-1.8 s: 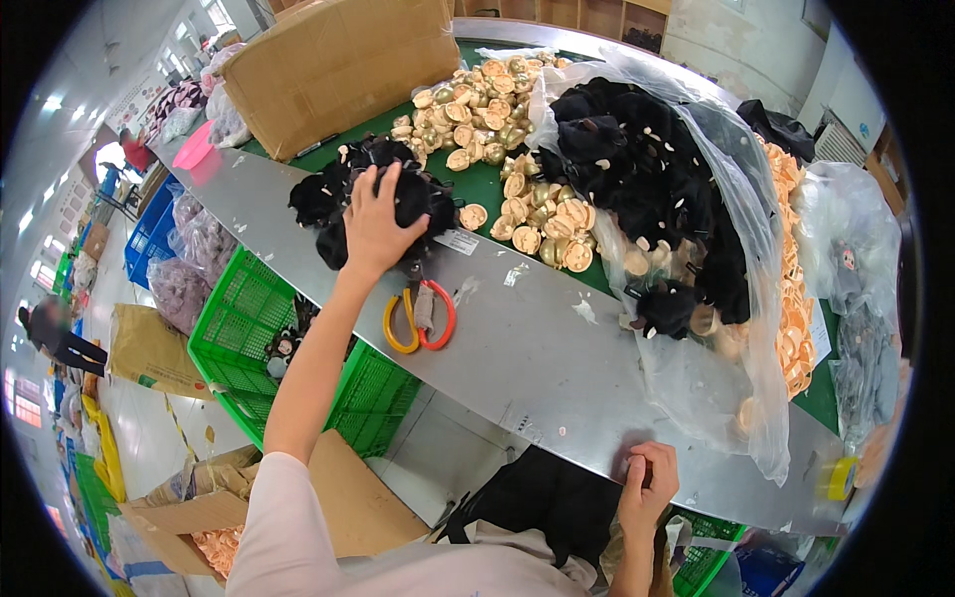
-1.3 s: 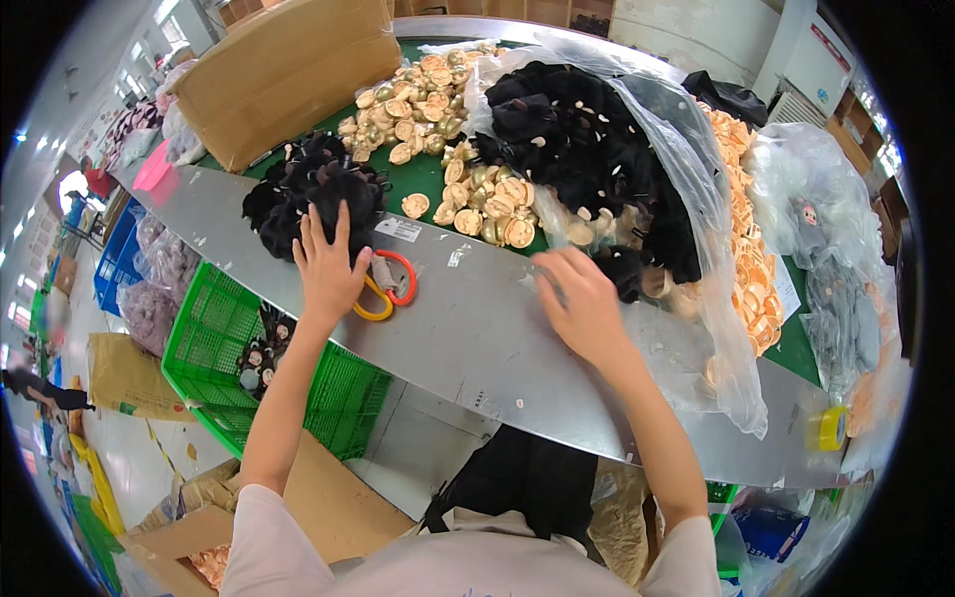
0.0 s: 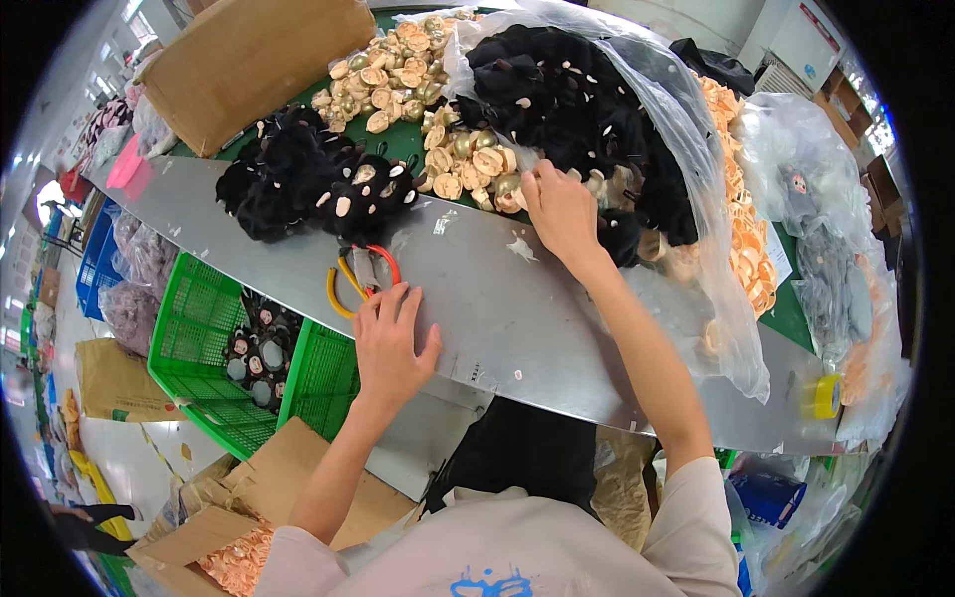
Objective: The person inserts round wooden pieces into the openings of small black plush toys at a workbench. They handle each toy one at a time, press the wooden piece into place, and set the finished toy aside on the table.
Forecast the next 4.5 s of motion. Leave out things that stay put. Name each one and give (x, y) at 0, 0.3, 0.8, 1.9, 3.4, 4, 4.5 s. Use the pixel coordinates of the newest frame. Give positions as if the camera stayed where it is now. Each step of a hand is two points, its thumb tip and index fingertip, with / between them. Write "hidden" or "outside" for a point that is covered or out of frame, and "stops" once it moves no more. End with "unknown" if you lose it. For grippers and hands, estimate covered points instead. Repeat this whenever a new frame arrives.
black plush toy with brown horns: (619, 236) (619, 236) (619, 236) (558, 383) (510, 426) (497, 406) (496, 410)
gold-haired doll face piece: hidden hidden hidden (607, 424) (568, 424) (594, 439) (582, 439)
gold-haired doll face piece: hidden hidden (524, 248) (498, 258) stops
left hand: (433, 333)/(418, 293) (436, 343)/(422, 310) (516, 285)/(516, 241) (532, 404)/(534, 378) (479, 421)/(505, 389) (499, 396)/(505, 373) (514, 414)/(521, 404)
right hand: (526, 179)/(540, 180) (529, 190)/(544, 194) (532, 201)/(536, 232) (574, 402)/(571, 412) (535, 413)/(536, 415) (603, 423)/(590, 395) (560, 427)/(558, 408)

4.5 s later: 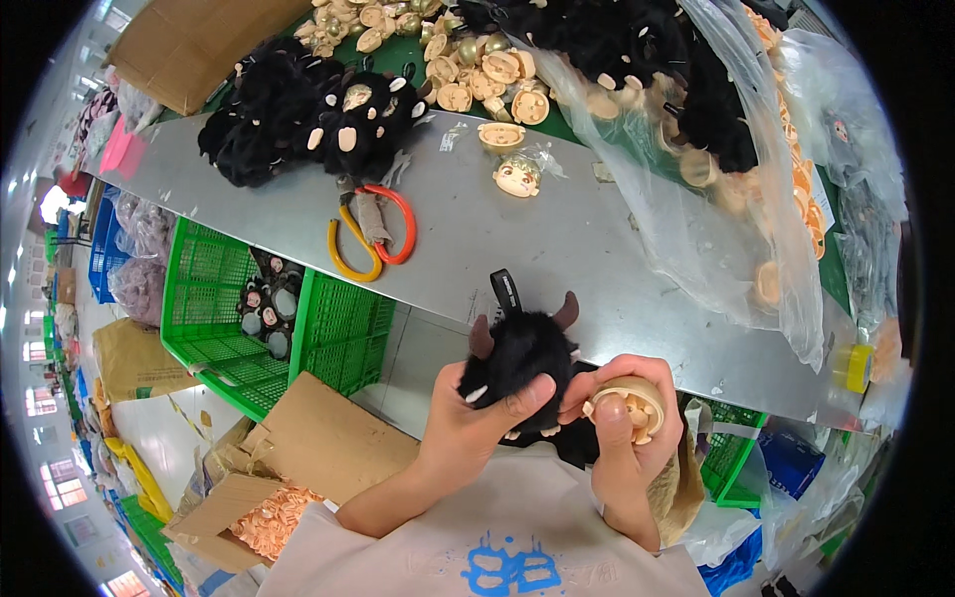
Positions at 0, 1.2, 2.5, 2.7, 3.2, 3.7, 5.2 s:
black plush toy with brown horns: (522, 369) (550, 387) (586, 390) (584, 379) (566, 383) (570, 366) (535, 384)
gold-haired doll face piece: (628, 409) (615, 410) (633, 374) (624, 361) (613, 400) (604, 367) (577, 391)
left hand: (545, 375)/(553, 358) (567, 390)/(558, 372) (569, 388)/(587, 367) (562, 386)/(578, 369) (580, 400)/(582, 363) (574, 365)/(572, 340) (545, 396)/(549, 370)
right hand: (603, 394)/(600, 366) (582, 393)/(602, 368) (607, 380)/(618, 340) (603, 369)/(605, 333) (624, 410)/(606, 357) (587, 369)/(608, 334) (577, 406)/(587, 357)

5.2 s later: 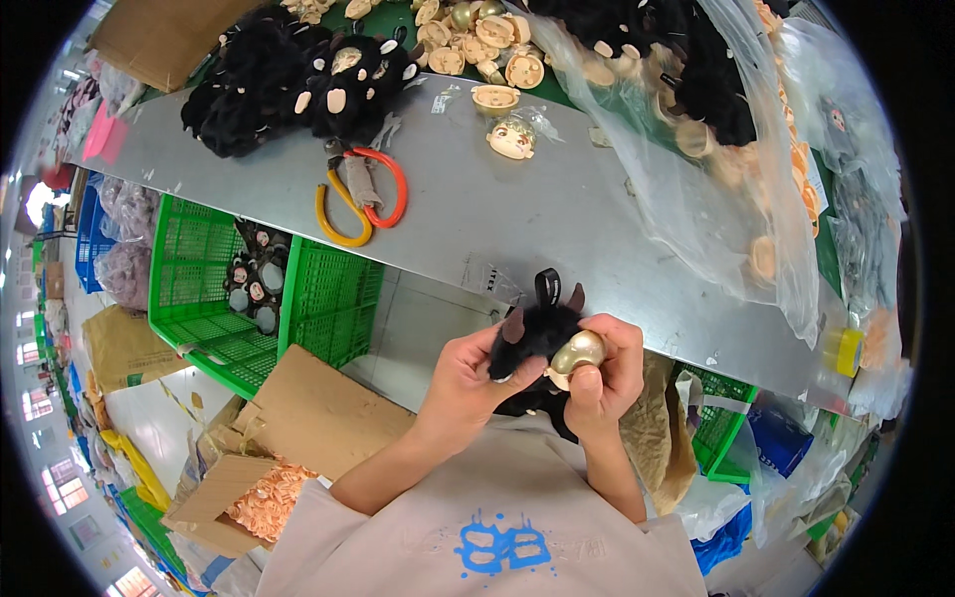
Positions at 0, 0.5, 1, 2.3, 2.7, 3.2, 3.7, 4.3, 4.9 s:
black plush toy with brown horns: (534, 351) (536, 358) (543, 361) (546, 412) (567, 409) (554, 383) (567, 393) (562, 380) (560, 395)
left hand: (544, 363)/(547, 337) (538, 362)/(533, 343) (538, 373)/(529, 341) (523, 407)/(540, 386) (557, 402)/(546, 386) (561, 384)/(527, 385) (564, 385)/(541, 366) (563, 408)/(586, 332) (555, 401)/(595, 384)
right hand: (577, 373)/(585, 323) (548, 346)/(587, 309) (585, 386)/(583, 307) (528, 454)/(561, 411) (544, 434)/(597, 425) (520, 440)/(572, 406) (591, 414)/(581, 326) (579, 382)/(585, 338) (568, 396)/(576, 356)

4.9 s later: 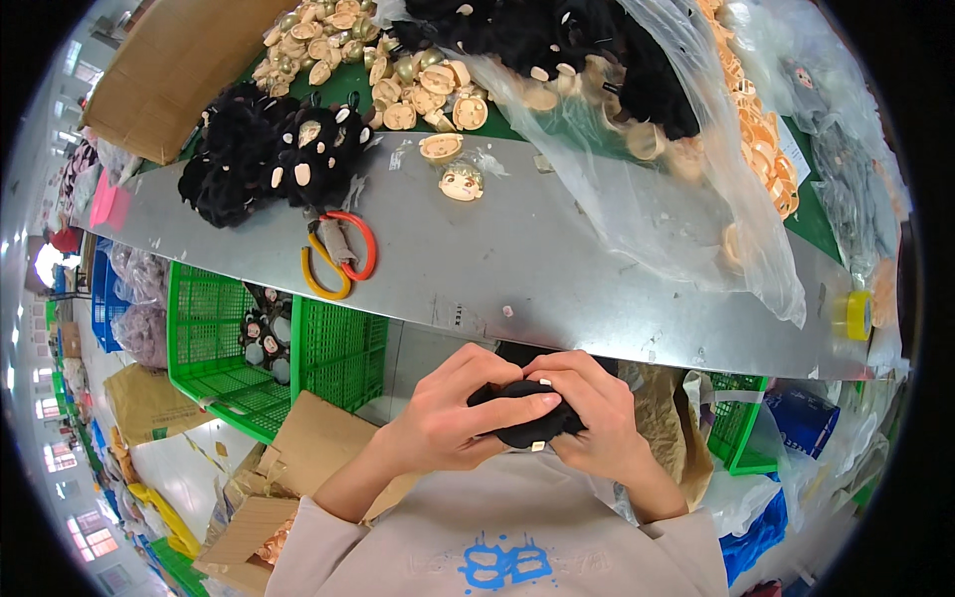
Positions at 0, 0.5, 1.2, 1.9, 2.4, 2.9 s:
black plush toy with brown horns: (527, 413) (529, 415) (511, 351) (501, 337) (550, 371) (515, 372)
peach round backing piece: hidden hidden hidden hidden (627, 371) (555, 392)
left hand: (525, 419)/(552, 399) (523, 425)/(552, 396) (491, 377)/(473, 337) (484, 366)/(466, 323) (550, 393)/(535, 349) (520, 388)/(504, 353)
right hand: (542, 414)/(537, 376) (540, 421)/(537, 372) (793, 205)/(796, 206) (798, 196)/(806, 201) (587, 377)/(606, 352) (572, 379)/(566, 354)

